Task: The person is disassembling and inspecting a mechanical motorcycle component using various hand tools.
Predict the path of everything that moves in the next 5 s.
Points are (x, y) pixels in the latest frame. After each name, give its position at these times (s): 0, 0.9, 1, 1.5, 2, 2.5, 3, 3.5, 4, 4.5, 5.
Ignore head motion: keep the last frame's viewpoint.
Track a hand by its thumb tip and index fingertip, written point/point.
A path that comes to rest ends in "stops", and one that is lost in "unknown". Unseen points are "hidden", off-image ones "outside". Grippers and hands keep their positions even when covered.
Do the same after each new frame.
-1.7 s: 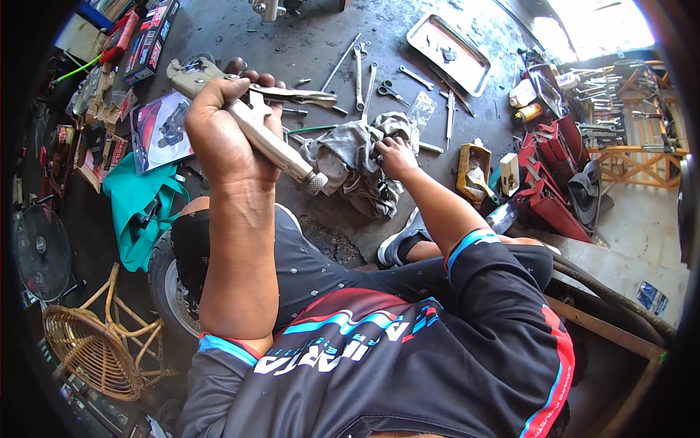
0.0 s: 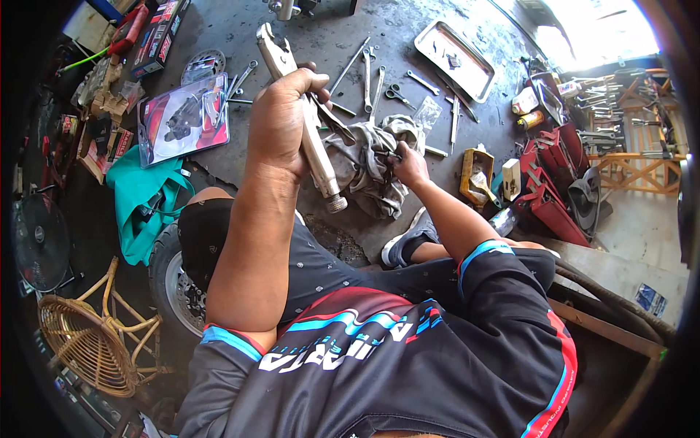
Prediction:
silver locking pliers: (306, 120) (304, 118) (304, 118) (307, 117) (377, 145) (398, 122) (389, 117) (395, 127) (389, 82) (458, 38) (343, 124)
small grey-brown rag: (355, 151) (355, 151) (355, 151) (365, 151) (412, 157) (425, 165) (421, 154) (427, 160) (429, 138) (447, 155) (456, 164)
black metal caliper bracket: (392, 160) (395, 159) (382, 157) (390, 160) (434, 135) (443, 139) (441, 131) (449, 129) (464, 107) (466, 115) hidden
left hand: (314, 79)/(317, 69) (314, 70)/(312, 65) (315, 70)/(314, 65) (316, 67)/(315, 64) (403, 127)/(388, 122) (421, 136)/(420, 113) (409, 129)/(413, 107) (408, 151)/(419, 122) (418, 98)/(424, 69) (474, 59)/(491, 26) (357, 92)/(361, 90)
right hand: (390, 160)/(397, 151) (394, 163)/(402, 148) (379, 166)/(390, 147) (386, 169)/(390, 156) (431, 143)/(426, 141) (439, 151)/(427, 138) (437, 146)/(428, 126) (444, 144)/(444, 131) (456, 120)/(455, 107) (449, 160)/(453, 109) (471, 138)/(464, 81)

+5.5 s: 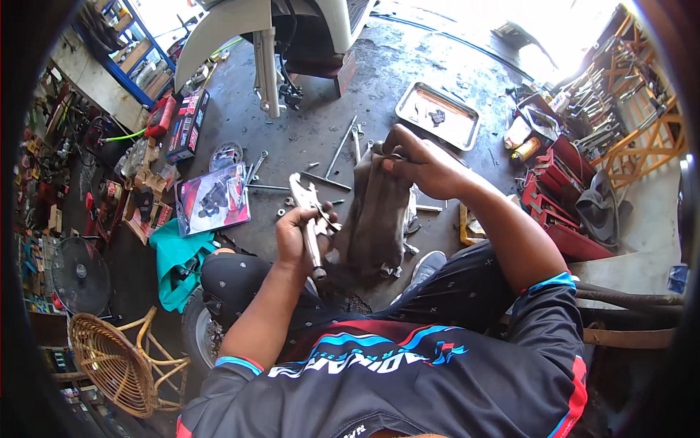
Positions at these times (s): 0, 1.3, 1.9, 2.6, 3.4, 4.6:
silver locking pliers: (310, 224) (369, 208) (365, 207) (301, 179) (306, 184) (334, 175)
small grey-brown rag: (374, 217) (341, 207) (338, 205) (289, 142) (304, 148) (322, 159)
left hand: (309, 211)/(320, 199) (371, 258)/(374, 207) (368, 251)/(377, 218) (329, 202)/(321, 180) (335, 184)/(335, 179) (352, 182)/(350, 182)
right hand: (383, 165)/(387, 153) (382, 170)/(393, 153) (377, 172)/(389, 157) (342, 271)/(347, 198) (356, 184)/(355, 149) (333, 232)/(355, 187)

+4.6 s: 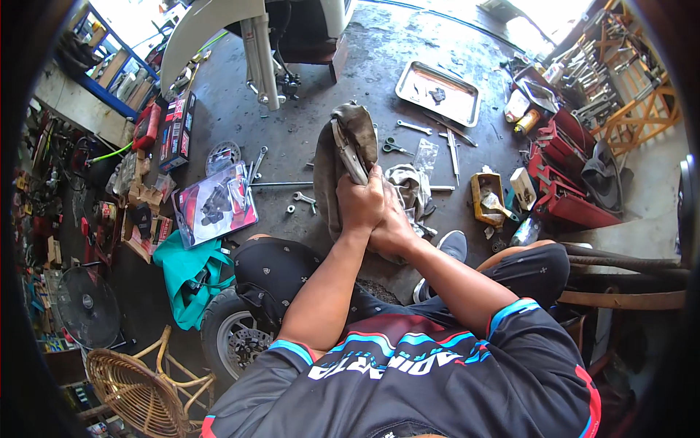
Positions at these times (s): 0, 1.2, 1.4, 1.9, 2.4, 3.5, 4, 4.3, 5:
silver locking pliers: (353, 164) (350, 193) (356, 192) (353, 195) (367, 201) (356, 190) (359, 191) (366, 195) (378, 188)
small grey-brown rag: (339, 148) (342, 186) (344, 185) (337, 190) (345, 192) (341, 186) (340, 188) (345, 189) (353, 185)
left hand: (374, 169)/(371, 170) (367, 187)/(369, 194) (374, 188)/(375, 197) (369, 192)/(370, 203) (389, 198)/(388, 210) (374, 186)/(375, 197) (376, 189)/(376, 204) (385, 192)/(385, 209) (394, 190)/(384, 194)
right hand: (358, 225)/(375, 174) (377, 232)/(376, 237) (376, 236)/(370, 248) (366, 251)/(393, 206) (374, 242)/(393, 225) (375, 237)/(370, 250) (371, 245)/(396, 210) (375, 240)/(392, 222) (400, 168)/(399, 149)

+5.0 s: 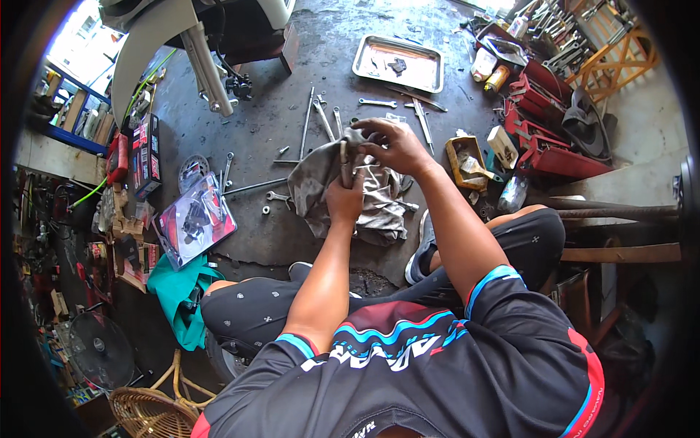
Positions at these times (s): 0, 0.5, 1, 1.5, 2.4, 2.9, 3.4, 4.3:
silver locking pliers: (347, 173) (361, 179) (312, 214) (319, 214) (332, 224) stops
small grey-brown rag: (320, 175) (332, 179) (316, 150) (309, 154) (309, 174) (324, 180) (327, 177) (329, 176)
black metal caliper bracket: (359, 140) (374, 149) (338, 141) (346, 173) (349, 161) (350, 183) stops
chrome hex bit socket: (408, 206) (408, 206) (407, 198) (391, 118) (342, 141) (359, 153) (371, 156) hidden
left hand: (363, 172)/(354, 177) (377, 177)/(368, 181) (331, 192)/(340, 196) (333, 201)/(349, 206) (352, 208)/(360, 210) (358, 213)/(354, 207) (357, 212)/(348, 199) (352, 213)/(342, 204)
right hand: (362, 149)/(357, 129) (380, 151)/(382, 146) (409, 209)/(404, 198) (380, 133)/(378, 121) (392, 147)/(397, 139) (386, 163)/(390, 162) (382, 169)/(389, 166) (389, 177)/(373, 158)

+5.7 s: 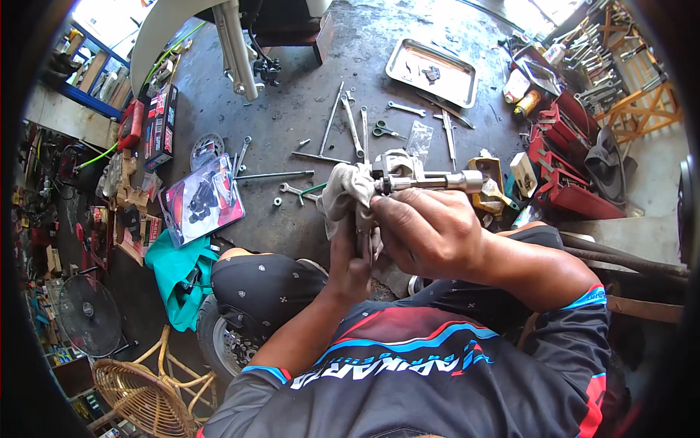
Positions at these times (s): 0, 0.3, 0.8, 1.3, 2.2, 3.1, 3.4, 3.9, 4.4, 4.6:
silver locking pliers: (362, 239) (343, 238) (350, 244) (348, 232) (310, 240) (323, 253) (331, 263) (329, 268) (331, 255) (332, 250)
small grey-brown rag: (346, 193) (336, 200) (342, 202) (342, 195) (278, 193) (304, 189) (316, 187) (332, 196) stops
large crumpled light grey rag: (396, 170) (396, 170) (396, 170) (396, 170) (343, 204) (389, 234) stops
black metal caliper bracket: (382, 181) (360, 181) (385, 189) (366, 176) (294, 181) (338, 173) (356, 182) (372, 197) (372, 204) (365, 199)
chrome hex bit socket: (446, 182) (436, 182) (417, 193) (376, 186) (323, 178) (367, 153) (399, 160) (423, 196) (439, 197) (438, 193)
L-shaped steel socket handle: (426, 168) (426, 168) (426, 168) (426, 168) (426, 168) (443, 141) (493, 170) (538, 127) (534, 105) (516, 122)
left hand: (358, 244)/(369, 198) (357, 225)/(366, 207) (382, 231)/(364, 204) (367, 218)/(362, 215) (284, 214)/(309, 227) (294, 208)/(339, 231) (314, 209)/(350, 236) (330, 219)/(356, 250) (354, 228)/(355, 255) (353, 231)/(357, 254)
right hand: (388, 231)/(379, 199) (397, 245)/(378, 223) (409, 199)/(422, 191) (405, 188)/(406, 178) (388, 240)/(373, 229) (443, 114)/(442, 134) (468, 204)/(499, 170) (492, 221)/(520, 196) (490, 205)/(518, 194) (472, 213)/(510, 196)

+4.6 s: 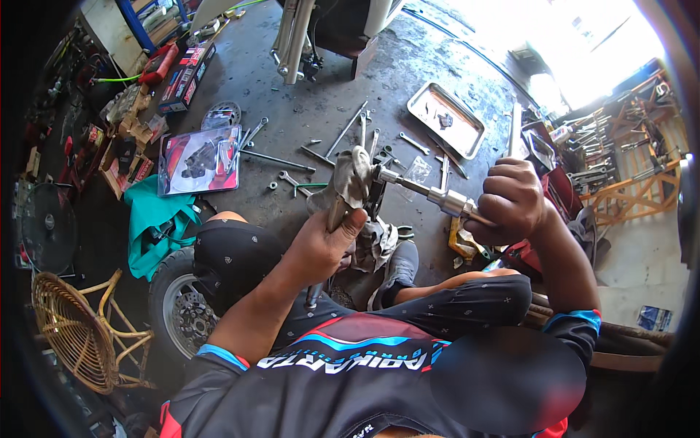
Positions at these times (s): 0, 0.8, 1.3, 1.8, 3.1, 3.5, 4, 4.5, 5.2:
silver locking pliers: (334, 224) (339, 223) (318, 218) (329, 223) (328, 246) (329, 247) (324, 240) (317, 231) (316, 228)
small grey-brown rag: (348, 181) (347, 178) (319, 164) (341, 175) (337, 194) (338, 198) (334, 189) (324, 182) (329, 176)
black metal caliper bracket: (376, 188) (381, 169) (343, 151) (371, 186) (380, 186) (383, 189) (373, 180) (357, 189) (360, 185)
chrome hex bit socket: (440, 197) (446, 199) (409, 153) (436, 199) (444, 225) (449, 225) (435, 215) (430, 208) (420, 189)
L-shaped steel socket handle: (512, 159) (492, 220) (463, 242) (513, 176) (496, 178) (470, 197) (446, 250) (514, 177) (500, 172)
left hand: (360, 211)/(353, 236) (371, 219)/(358, 205) (335, 191)/(340, 214) (354, 207)/(348, 229) (361, 235)/(355, 213) (361, 240)/(358, 220) (359, 232)/(354, 211) (351, 222)/(357, 226) (344, 217)/(344, 237)
right hand: (463, 219)/(496, 211) (479, 215)/(473, 220) (504, 181)/(488, 211) (457, 228)/(496, 219) (459, 260)/(491, 237) (466, 256)/(483, 238) (477, 240)/(446, 240) (450, 238)/(502, 232) (441, 218)/(495, 215)

